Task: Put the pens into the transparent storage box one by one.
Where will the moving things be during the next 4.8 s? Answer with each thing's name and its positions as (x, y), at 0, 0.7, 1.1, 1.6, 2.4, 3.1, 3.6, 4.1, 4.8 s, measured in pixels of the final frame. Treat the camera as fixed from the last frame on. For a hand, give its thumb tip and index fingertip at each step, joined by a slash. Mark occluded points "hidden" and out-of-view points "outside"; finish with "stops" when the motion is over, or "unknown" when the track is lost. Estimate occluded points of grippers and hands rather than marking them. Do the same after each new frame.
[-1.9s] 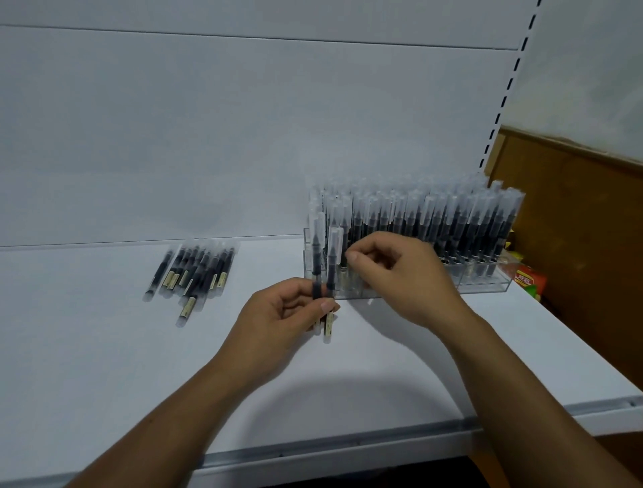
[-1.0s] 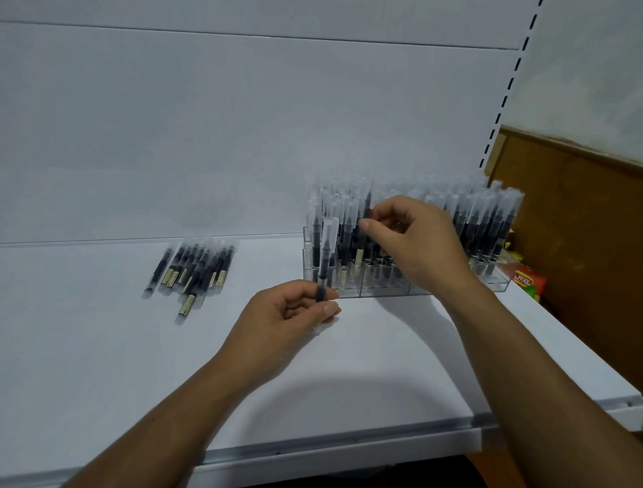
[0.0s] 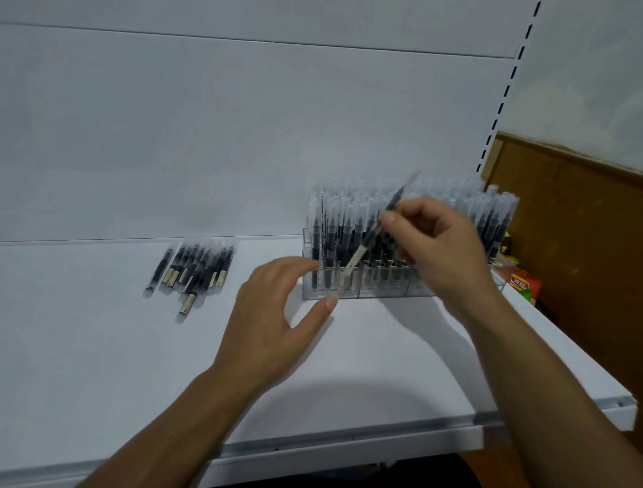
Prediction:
black pen with clear cap: (380, 223) (369, 246) hidden hidden hidden hidden hidden hidden hidden
black pen with clear cap: (226, 265) (226, 265) (226, 265) (225, 262) (224, 259) (273, 232) (423, 212) (397, 216) (380, 245)
black pen with clear cap: hidden hidden hidden hidden (161, 266) (214, 222) (365, 234) (365, 251) (367, 252)
black pen with clear cap: (160, 270) (160, 270) (160, 270) (160, 270) (152, 271) (209, 233) (353, 248) (352, 260) (355, 262)
left hand: (335, 297)/(325, 264) (333, 306)/(311, 252) (312, 292)/(299, 250) (154, 254)/(146, 248) (161, 268)/(152, 272) (220, 240)/(229, 239) (361, 263)/(363, 257) (359, 279)/(362, 271) (362, 281)/(363, 275)
right hand: (383, 216)/(385, 218) (366, 242)/(376, 247) (345, 263)/(350, 268) (214, 266)/(220, 276) (230, 261)/(237, 275) (272, 247)/(275, 252) (413, 229)/(419, 234) (388, 229)/(395, 230) (380, 256)/(389, 261)

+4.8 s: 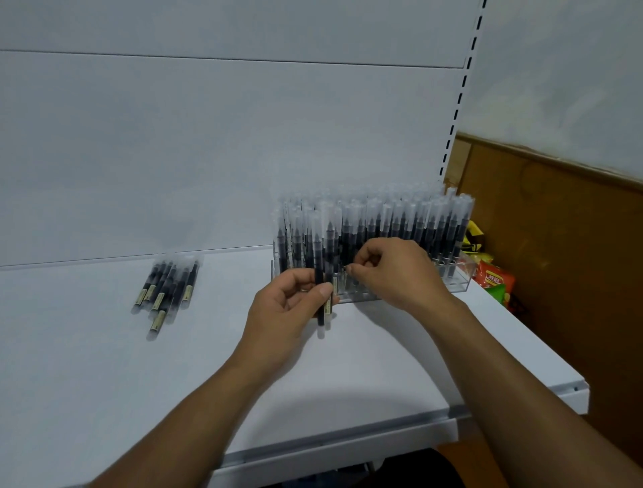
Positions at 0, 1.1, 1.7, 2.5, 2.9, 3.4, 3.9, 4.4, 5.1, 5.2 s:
black pen with clear cap: (330, 260) (372, 223) (360, 246) hidden hidden hidden hidden hidden hidden hidden
black pen with clear cap: (318, 270) (322, 271) (323, 271) (335, 280) (390, 224) (385, 224) (374, 253) hidden hidden hidden
left hand: (326, 288)/(327, 282) (327, 289)/(330, 280) (329, 290)/(328, 280) (336, 299)/(342, 288) (339, 312)/(332, 277) (335, 319)/(325, 280) (334, 318)/(329, 281) (242, 304)/(243, 279) (153, 279)/(136, 290) (152, 282)/(137, 287)
right hand: (346, 262)/(354, 267) (369, 222)/(371, 223) (356, 246)/(363, 249) (333, 285)/(337, 284) (387, 219)/(389, 220) (382, 217)/(385, 219) (365, 252)/(375, 258) (252, 303)/(254, 301) (186, 282)/(203, 290) (188, 281)/(204, 289)

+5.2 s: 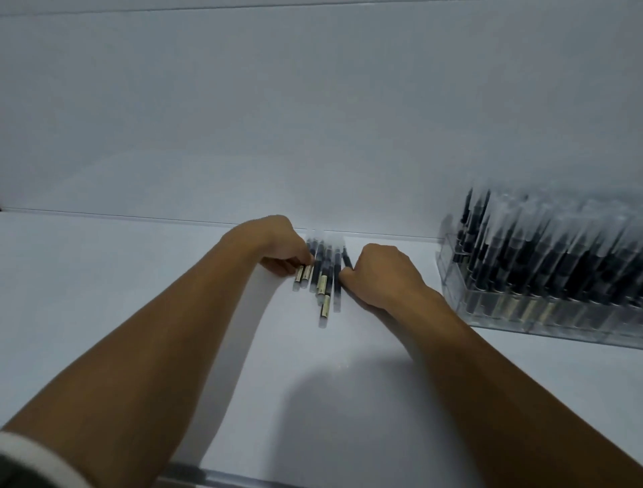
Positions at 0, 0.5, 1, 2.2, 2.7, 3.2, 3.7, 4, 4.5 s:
black pen with clear cap: (349, 266) (355, 263) (352, 245) outside outside hidden hidden hidden hidden
black pen with clear cap: (309, 262) (309, 258) (314, 226) outside outside outside outside outside outside
black pen with clear cap: (301, 264) (299, 263) (302, 243) outside outside outside outside outside outside
left hand: (311, 260)/(298, 264) (311, 259)/(303, 265) (310, 240)/(306, 255) outside outside outside outside outside outside
right hand: (345, 266)/(366, 280) (352, 265)/(363, 285) (352, 258)/(353, 262) outside outside outside outside outside outside

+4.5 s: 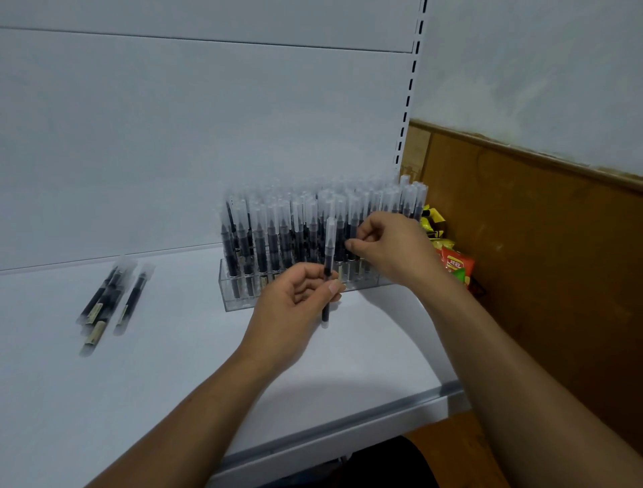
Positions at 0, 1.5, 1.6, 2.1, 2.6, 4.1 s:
black pen with clear cap: (329, 269) (365, 227) (362, 228) (363, 239) (365, 239) hidden
left hand: (341, 284)/(342, 276) (318, 303)/(314, 266) (319, 303)/(313, 267) (318, 301)/(312, 265) (322, 304)/(316, 268) (118, 287)/(93, 294)
right hand: (344, 238)/(357, 241) (357, 218)/(364, 223) (354, 218)/(363, 224) (358, 230)/(368, 239) (357, 231)/(368, 242) (138, 287)/(151, 304)

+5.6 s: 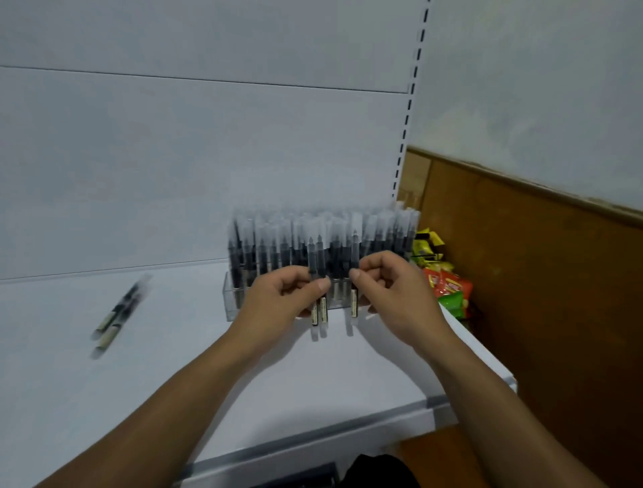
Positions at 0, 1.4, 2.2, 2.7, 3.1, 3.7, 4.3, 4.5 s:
black pen with clear cap: (321, 274) (358, 282) (396, 231) (379, 257) hidden hidden hidden hidden
black pen with clear cap: (313, 277) (349, 284) (351, 284) (352, 285) (360, 286) (414, 232) (393, 257) (392, 259)
left hand: (327, 282)/(327, 291) (366, 292)/(366, 291) (364, 297)/(367, 293) (364, 298)/(366, 293) (367, 298)/(372, 289) (358, 315)/(352, 283) (353, 318)/(352, 288) (356, 318)/(355, 290)
right hand: (351, 269)/(356, 270) (366, 273)/(362, 274) (396, 224)/(396, 225) (376, 252)/(383, 256) (362, 279)/(362, 277) (418, 219)/(416, 221) (389, 249)/(395, 253) (388, 248)/(395, 253)

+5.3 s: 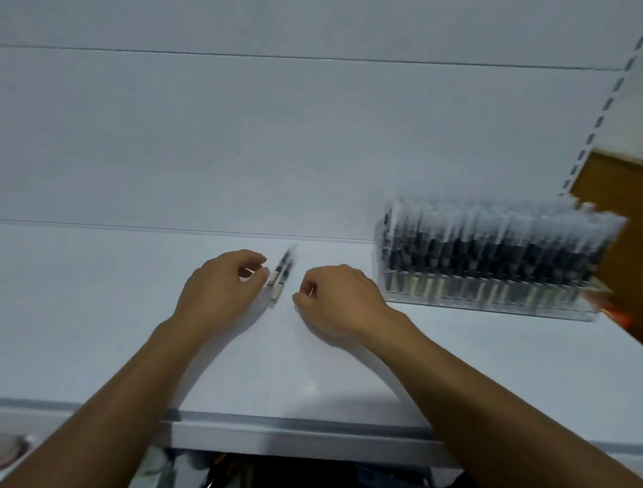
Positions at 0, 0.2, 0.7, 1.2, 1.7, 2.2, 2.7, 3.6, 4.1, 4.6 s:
black pen with clear cap: (281, 282) (281, 282) (294, 271) (300, 260) (513, 285) outside (598, 257) (601, 261) hidden hidden
black pen with clear cap: (279, 269) (279, 269) (272, 258) (287, 247) (471, 278) (584, 290) (587, 287) (579, 286) (642, 270) (640, 242)
left hand: (266, 266)/(267, 257) (263, 262)/(262, 256) (263, 277)/(261, 272) (287, 251)/(290, 257) (474, 285)/(473, 282) (591, 304)/(589, 297) (591, 298)/(594, 294) (592, 299)/(593, 293) (598, 308)/(595, 292) (568, 317)/(568, 302)
right hand: (295, 289)/(304, 299) (277, 270)/(300, 283) (292, 269)/(300, 281) (299, 259)/(305, 267) (506, 291)/(514, 300) outside (590, 260)/(600, 256) (582, 278)/(586, 276) (629, 276)/(625, 274) (637, 238)/(631, 241)

